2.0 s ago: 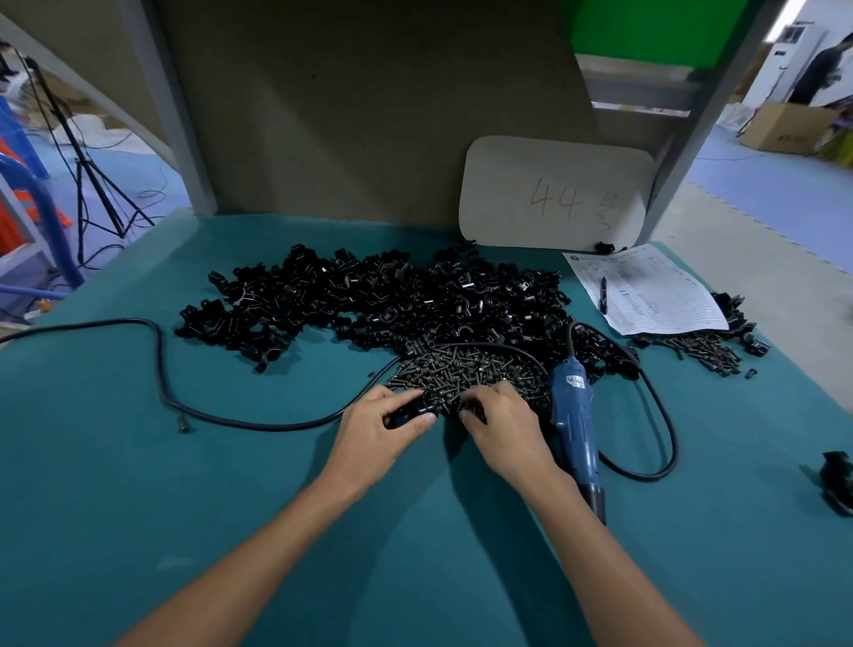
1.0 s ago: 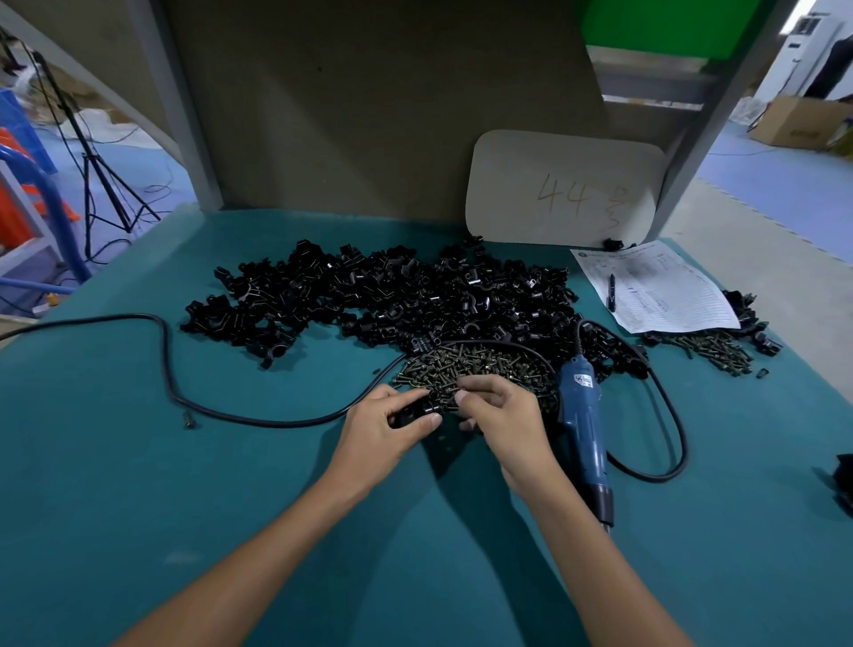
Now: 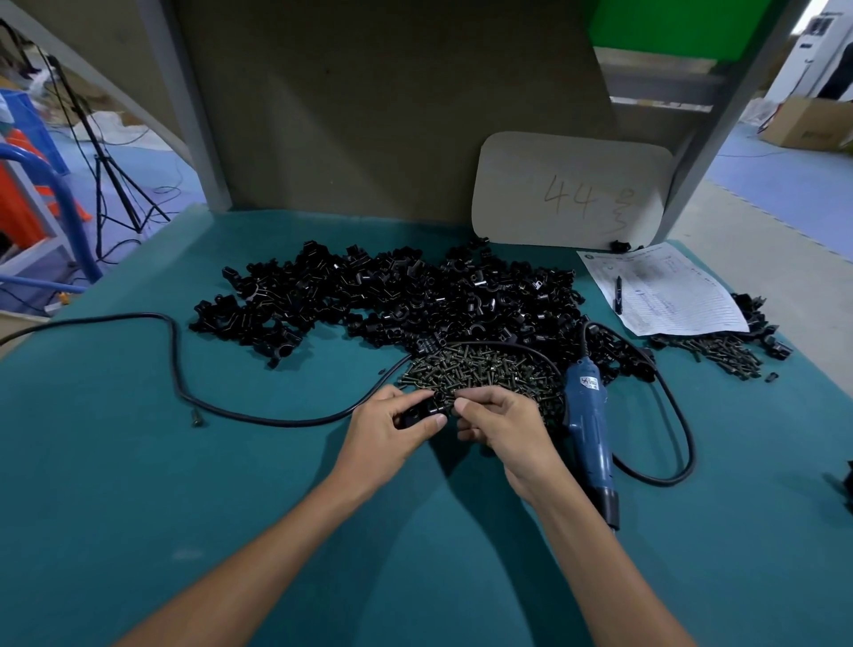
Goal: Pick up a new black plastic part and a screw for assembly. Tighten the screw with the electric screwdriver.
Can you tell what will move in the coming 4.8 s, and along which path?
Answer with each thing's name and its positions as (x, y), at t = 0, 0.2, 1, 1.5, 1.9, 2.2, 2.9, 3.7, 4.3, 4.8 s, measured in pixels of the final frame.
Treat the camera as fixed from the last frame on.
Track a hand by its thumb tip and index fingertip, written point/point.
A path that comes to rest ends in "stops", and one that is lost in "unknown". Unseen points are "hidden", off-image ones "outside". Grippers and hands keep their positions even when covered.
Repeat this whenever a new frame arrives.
blue electric screwdriver: (592, 440) (592, 440) (592, 440) (590, 444) (581, 417) (570, 394) (578, 395) (580, 404) stops
black plastic clamp: (420, 411) (419, 410) (418, 411) (417, 414) (418, 416) (418, 415) (424, 422) stops
small dark screw: (452, 392) (450, 398) (448, 406) (447, 411) (448, 413) (446, 411) (454, 417) (455, 423) hidden hidden
left hand: (443, 413)/(431, 383) (442, 412)/(430, 382) (442, 414)/(429, 384) (442, 415)/(432, 388) (444, 417)/(434, 389) (442, 415)/(432, 386) (449, 427)/(438, 396) (452, 431)/(443, 401) stops
right hand: (457, 402)/(455, 398) (456, 407)/(451, 400) (452, 403)/(449, 409) (546, 415)/(600, 377) (605, 388)/(584, 392) (609, 386)/(583, 384) (621, 386)/(594, 379) (612, 387)/(586, 390) stops

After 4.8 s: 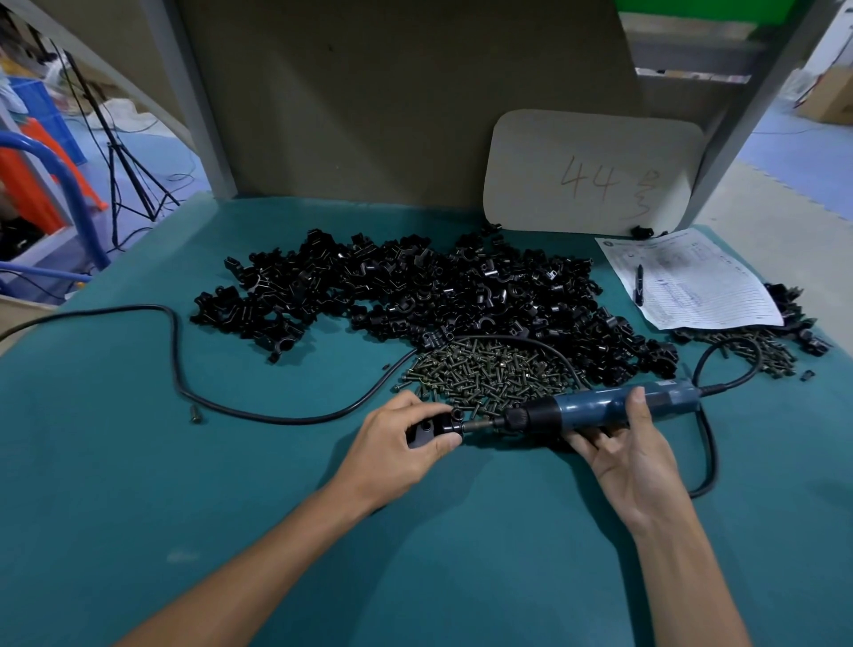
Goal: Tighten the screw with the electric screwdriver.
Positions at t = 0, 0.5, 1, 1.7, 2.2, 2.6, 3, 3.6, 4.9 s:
blue electric screwdriver: (592, 408) (591, 408) (600, 407) (638, 435) (622, 431) stops
black plastic clamp: (433, 427) (432, 428) (430, 421) (417, 408) (415, 405) (424, 410) (424, 412) (429, 414) (432, 418)
small dark screw: hidden hidden hidden hidden hidden (487, 397) (465, 400) (458, 400) hidden
left hand: (459, 435)/(450, 402) (458, 434)/(450, 401) (452, 422)/(444, 399) (450, 420)/(414, 377) (433, 394)/(439, 385) (453, 411)/(445, 390) (451, 413)/(449, 393) (454, 417)/(452, 389) (455, 415)/(449, 400)
right hand: (631, 389)/(600, 388) (632, 388)/(600, 389) (650, 387)/(616, 388) (604, 416)/(663, 392) (495, 429)/(498, 425) (499, 398)/(487, 398) (475, 402)/(458, 394) (466, 398)/(456, 404) (610, 414)/(636, 420)

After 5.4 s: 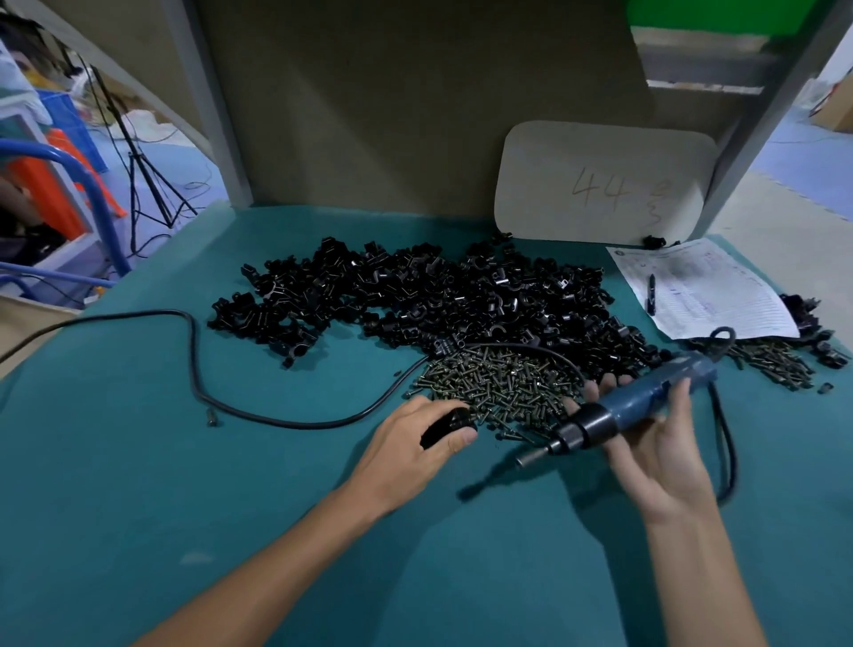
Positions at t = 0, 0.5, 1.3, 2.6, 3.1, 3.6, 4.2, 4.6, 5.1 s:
blue electric screwdriver: (622, 407) (622, 410) (607, 408) (596, 408) (596, 407) (599, 407) (637, 429) (627, 442) (627, 442)
black plastic clamp: (446, 427) (455, 429) (457, 443) (453, 436) (453, 436) (456, 436) (447, 433) (444, 441) (644, 433)
left hand: (470, 427)/(466, 402) (479, 440)/(473, 405) (472, 426)/(468, 437) (478, 447)/(467, 430) (477, 446)/(466, 432) (478, 447)/(460, 436) (475, 440)/(450, 437) (472, 446)/(463, 418) (461, 438)/(439, 391)
right hand: (680, 375)/(628, 369) (675, 385)/(627, 375) (648, 386)/(602, 389) (632, 387)/(588, 380) (631, 389)/(585, 381) (634, 389)/(587, 381) (615, 396)/(632, 412) (521, 419)/(544, 376) (581, 419)/(589, 397)

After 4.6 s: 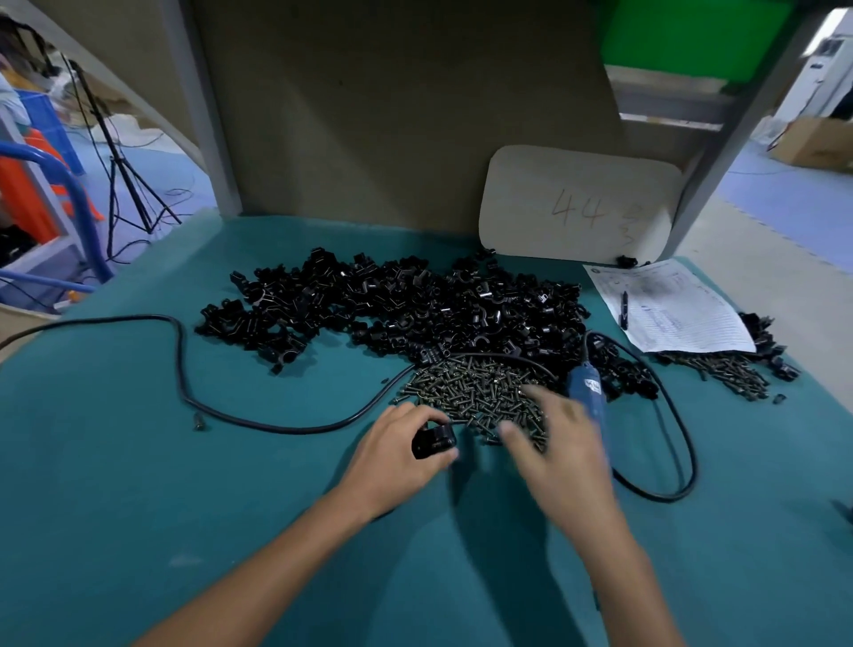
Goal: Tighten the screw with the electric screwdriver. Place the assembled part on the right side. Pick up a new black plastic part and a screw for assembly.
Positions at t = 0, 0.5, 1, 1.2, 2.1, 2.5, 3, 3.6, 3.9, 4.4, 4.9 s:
black plastic clamp: (433, 440) (587, 424) outside (845, 537) stops
black plastic clamp half: hidden hidden hidden hidden (309, 335) (410, 404) (413, 406) (417, 418) (423, 418) (423, 423) (420, 426)
black plastic clamp half: hidden hidden hidden hidden (535, 314) (467, 407) (465, 412) (466, 413) (451, 411) stops
left hand: (457, 450)/(448, 423) (446, 442)/(426, 397) (410, 402)/(407, 396) (378, 377)/(378, 370) (322, 326)/(328, 347) (408, 368)/(409, 377) (427, 410)/(428, 389) (439, 426)/(431, 395) (443, 426)/(442, 395) (449, 422)/(441, 396) (450, 424)/(441, 395)
right hand: (503, 423)/(525, 383) (560, 422)/(566, 402) (836, 559)/outside (723, 470)/(754, 450) (534, 315)/(521, 310) (470, 404)/(465, 380) (473, 413)/(467, 396) (470, 414)/(467, 388) (454, 423)/(456, 392) (455, 424)/(448, 393) (453, 427)/(449, 399)

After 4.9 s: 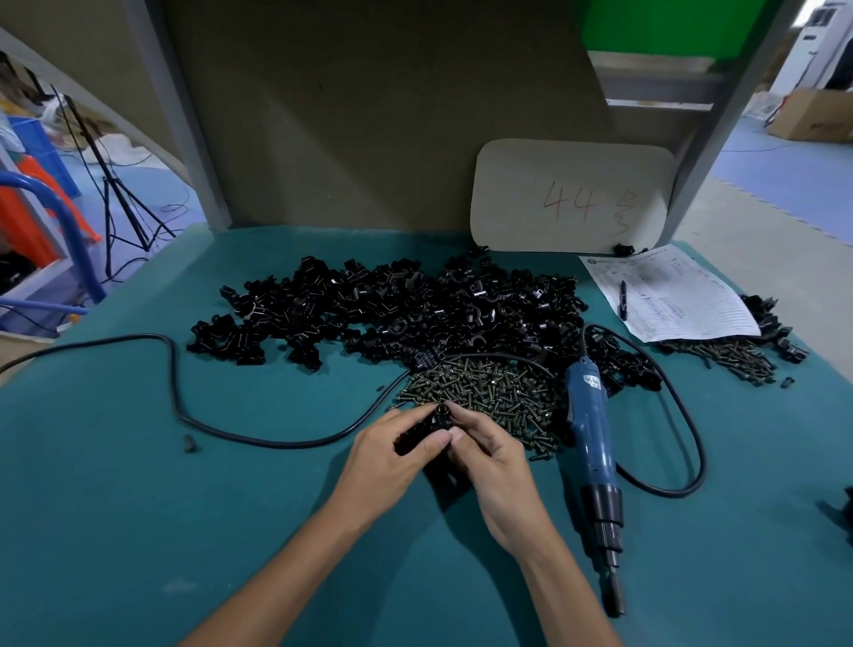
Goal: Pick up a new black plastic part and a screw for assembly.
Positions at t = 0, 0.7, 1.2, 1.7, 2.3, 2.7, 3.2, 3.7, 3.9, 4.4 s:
right hand: (451, 433)/(444, 404) (448, 432)/(441, 406) (449, 433)/(443, 404) (456, 399)/(452, 389) (466, 429)/(462, 426) (470, 434)/(459, 424) (471, 413)/(460, 406) (465, 415)/(453, 409) (459, 421)/(453, 414) (453, 414)/(453, 427)

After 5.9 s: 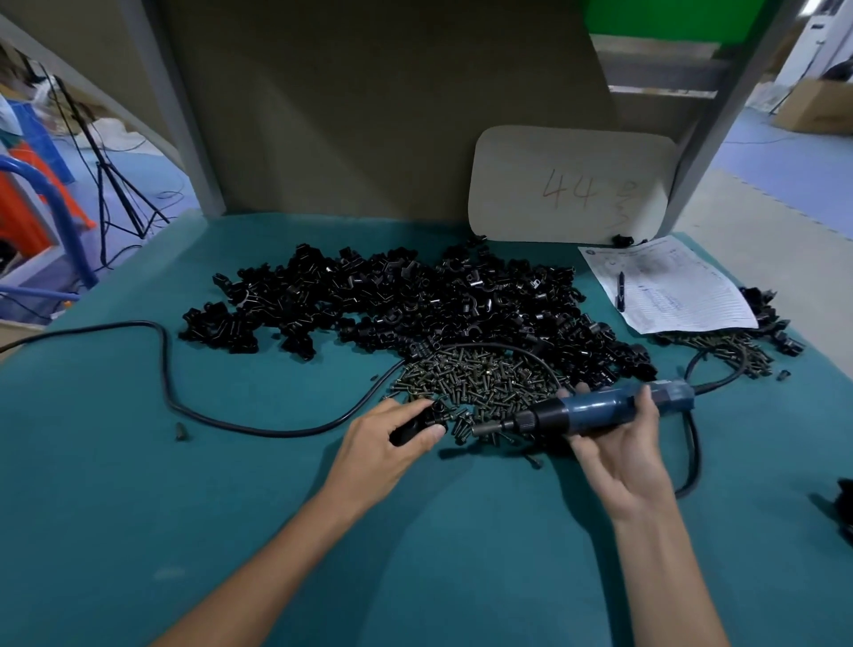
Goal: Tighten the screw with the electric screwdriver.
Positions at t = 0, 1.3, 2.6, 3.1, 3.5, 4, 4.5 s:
blue electric screwdriver: (594, 410) (586, 409) (581, 410) stops
left hand: (439, 427)/(428, 395) (446, 437)/(436, 402) (439, 430)/(436, 405) (441, 433)/(437, 428) (442, 435)/(432, 427) (443, 436)/(435, 412) (440, 432)/(430, 428)
right hand: (640, 381)/(600, 382) (624, 387)/(581, 382) (615, 387)/(567, 385) (616, 386)/(565, 383) (617, 386)/(569, 381) (613, 387)/(569, 390) (611, 387)/(570, 381)

